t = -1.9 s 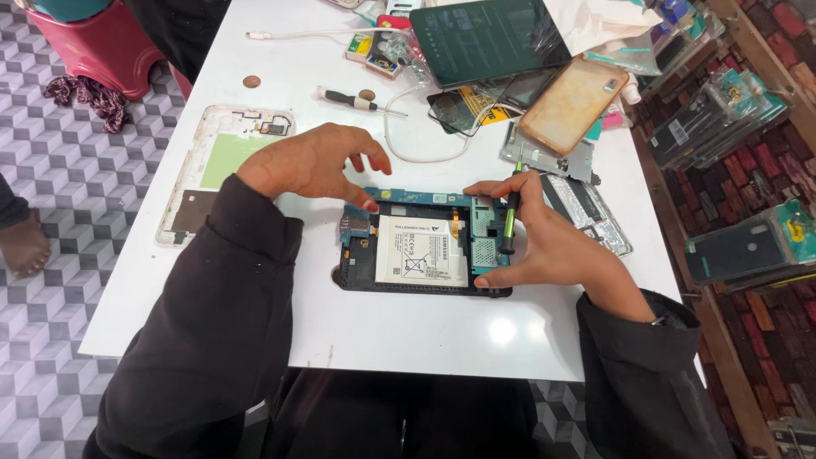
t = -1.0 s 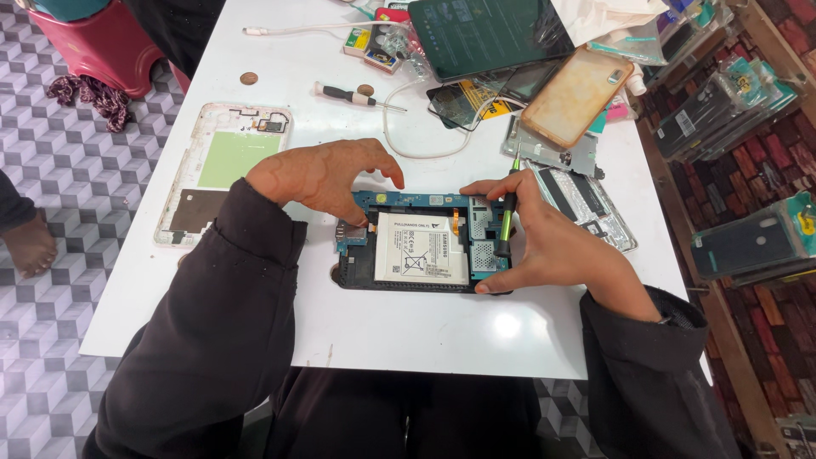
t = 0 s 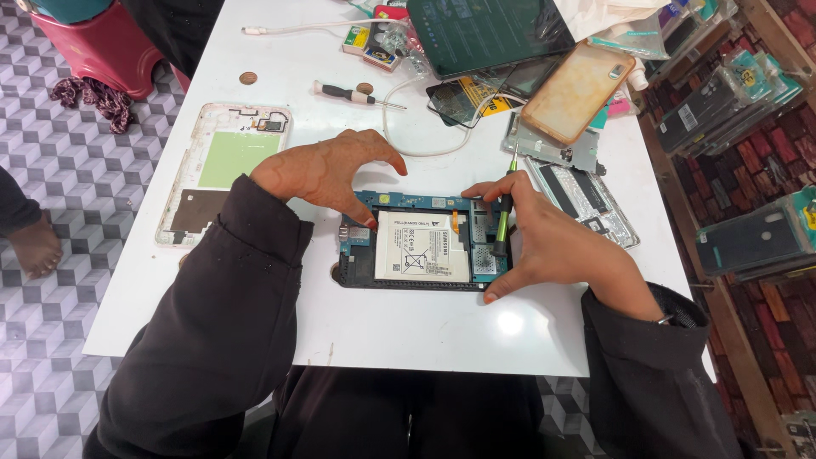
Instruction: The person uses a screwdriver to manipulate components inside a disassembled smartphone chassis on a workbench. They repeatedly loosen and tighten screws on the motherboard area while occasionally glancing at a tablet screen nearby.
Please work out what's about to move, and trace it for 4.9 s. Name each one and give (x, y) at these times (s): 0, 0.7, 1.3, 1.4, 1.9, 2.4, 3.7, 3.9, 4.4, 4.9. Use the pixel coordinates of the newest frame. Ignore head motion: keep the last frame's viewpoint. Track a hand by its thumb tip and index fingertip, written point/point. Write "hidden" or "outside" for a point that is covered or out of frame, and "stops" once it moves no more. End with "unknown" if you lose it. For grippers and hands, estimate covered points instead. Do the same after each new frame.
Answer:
green and black screwdriver: (504, 217) (538, 192) (500, 214) (501, 214) (507, 215) (507, 213) (484, 232) (484, 233) (498, 218) (516, 209)
left hand: (368, 227)/(402, 173) (368, 231)/(395, 179) (347, 236)/(367, 190) (346, 237)/(367, 191) (347, 238)/(364, 193) (350, 239)/(365, 194) (352, 223)/(350, 195) (351, 223)/(349, 195) (373, 202)/(364, 173) (384, 201)/(364, 135)
right hand: (488, 303)/(491, 202) (500, 224)/(522, 183) (472, 266)/(482, 205) (471, 265)/(482, 206) (472, 263)/(489, 208) (470, 255)/(492, 198) (480, 312)/(478, 225) (479, 312)/(480, 233) (482, 284)/(488, 209) (505, 214)/(510, 198)

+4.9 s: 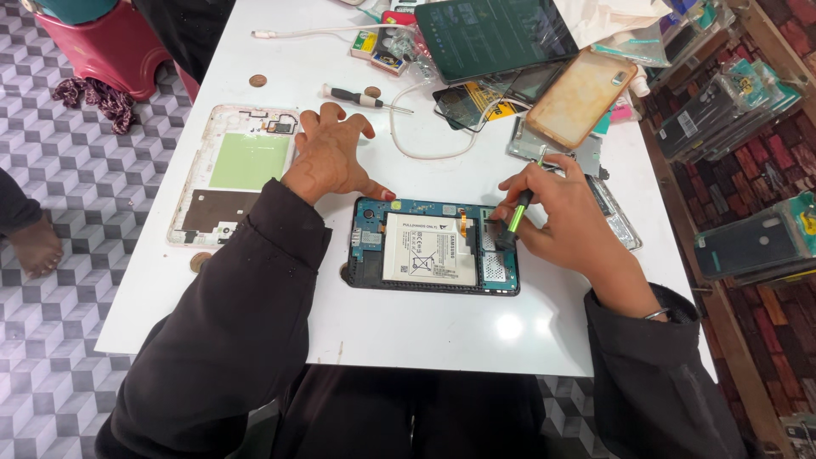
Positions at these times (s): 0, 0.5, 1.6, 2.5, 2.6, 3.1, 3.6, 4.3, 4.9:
green and black screwdriver: (520, 210) (511, 217) (507, 232) (423, 236) (424, 234) (418, 237) (411, 237) (401, 236) (411, 235)
left hand: (388, 202)/(368, 137) (388, 205)/(365, 137) (355, 240)/(370, 207) (361, 240)/(368, 211) stops
right hand: (509, 216)/(514, 200) (482, 261)/(500, 207) (497, 294)/(495, 235) (401, 259)/(401, 229) (401, 261)/(397, 230) (424, 257)/(396, 226) (426, 250)/(391, 229) (424, 249)/(387, 236) (413, 239)/(398, 230)

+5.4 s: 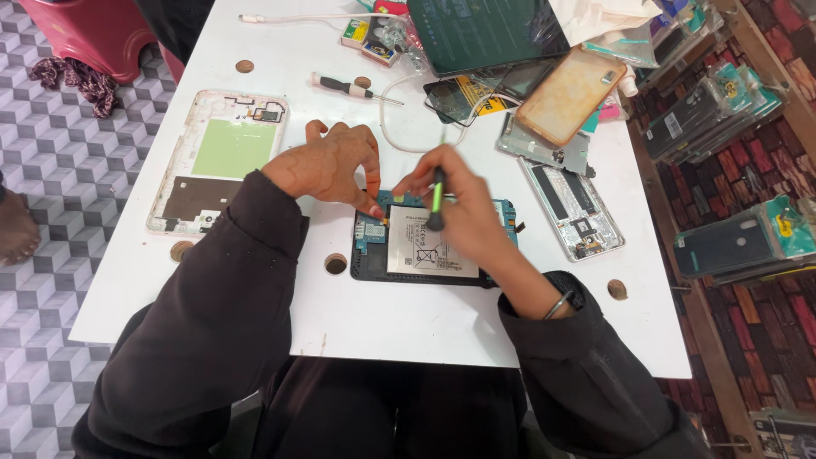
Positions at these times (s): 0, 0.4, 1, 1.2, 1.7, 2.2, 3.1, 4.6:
green and black screwdriver: (437, 191) (475, 178) (500, 176) (499, 180) (502, 177) (499, 174) (503, 175) (489, 56)
left hand: (375, 221)/(363, 202) (435, 225)/(422, 188) (412, 183)/(406, 157) (401, 215)/(398, 182) (437, 296)/(465, 204) (451, 240)/(454, 217) (460, 229)/(453, 223) (456, 230)/(437, 232)
right hand: (426, 188)/(417, 178) (485, 175)/(471, 166) (513, 176)/(498, 166) (512, 185)/(502, 172) (505, 184)/(500, 173) (505, 178)/(498, 171) (507, 186)/(499, 176) (480, 59)/(480, 45)

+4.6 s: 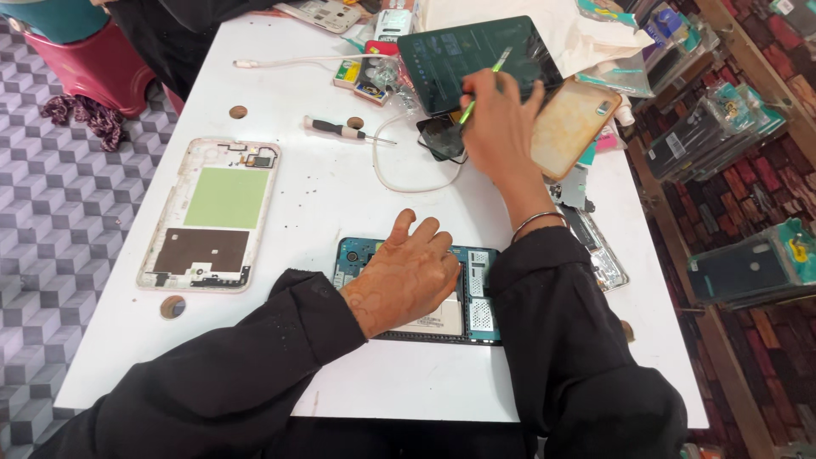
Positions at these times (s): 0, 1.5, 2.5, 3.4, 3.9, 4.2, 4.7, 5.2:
green and black screwdriver: (478, 96) (466, 109) (473, 106) (485, 101) (463, 112) (485, 101) (489, 103) (463, 112)
left hand: (449, 275)/(430, 277) (454, 261)/(442, 257) (452, 253)/(445, 255) (452, 257)/(447, 258) stops
right hand: (469, 99)/(468, 86) (454, 113)/(451, 90) (460, 110)/(460, 91) (475, 102)/(478, 93) (456, 114)/(448, 94) (477, 108)/(477, 93) (478, 105)/(481, 93) (457, 119)/(447, 96)

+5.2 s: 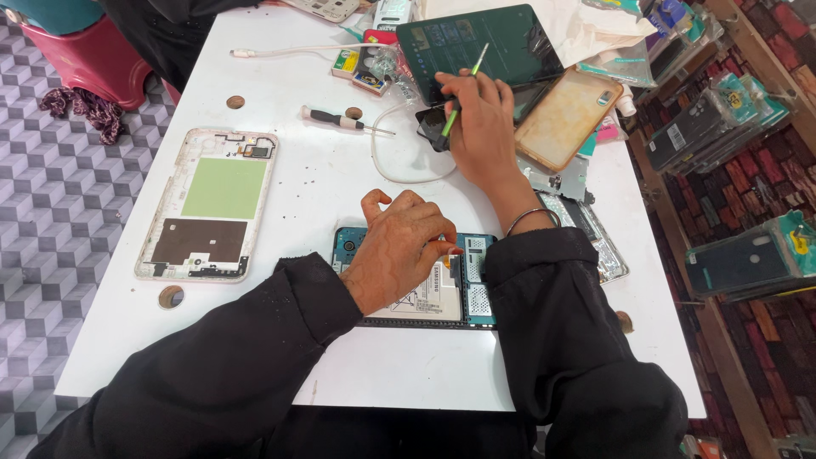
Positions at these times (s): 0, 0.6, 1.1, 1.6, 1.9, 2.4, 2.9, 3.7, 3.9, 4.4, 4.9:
green and black screwdriver: (460, 101) (494, 87) (462, 101) (488, 90) (532, 89) (536, 87) (533, 85) (502, 161) (496, 198) (490, 212) (485, 219)
right hand: (454, 107)/(443, 85) (483, 90)/(485, 81) (460, 107)/(455, 91) (481, 91)/(480, 80) (532, 93)/(534, 69) (537, 102)/(536, 78) (536, 103)/(534, 79) (500, 164)/(495, 150) (488, 202)/(487, 187) (475, 220)/(477, 209) (484, 229)/(473, 213)

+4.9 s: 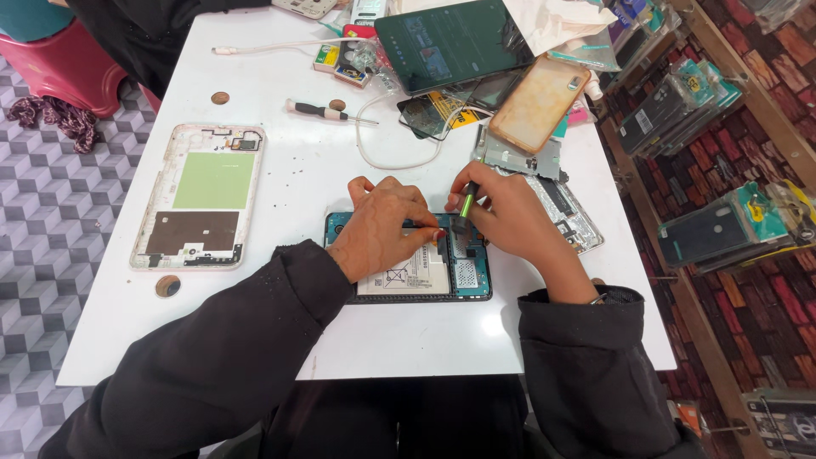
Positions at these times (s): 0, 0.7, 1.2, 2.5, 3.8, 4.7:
green and black screwdriver: (471, 196) (468, 199) (467, 201) (468, 206) (465, 207) (496, 189)
left hand: (439, 237)/(434, 236) (434, 236)/(430, 236) (435, 241)/(427, 239) (437, 246)/(428, 238) (433, 247)/(428, 253) (440, 248)/(415, 218)
right hand: (470, 206)/(459, 192) (466, 208)/(457, 196) (467, 209)/(455, 195) (440, 229)/(448, 202) (439, 233)/(445, 204) (482, 185)/(479, 193)

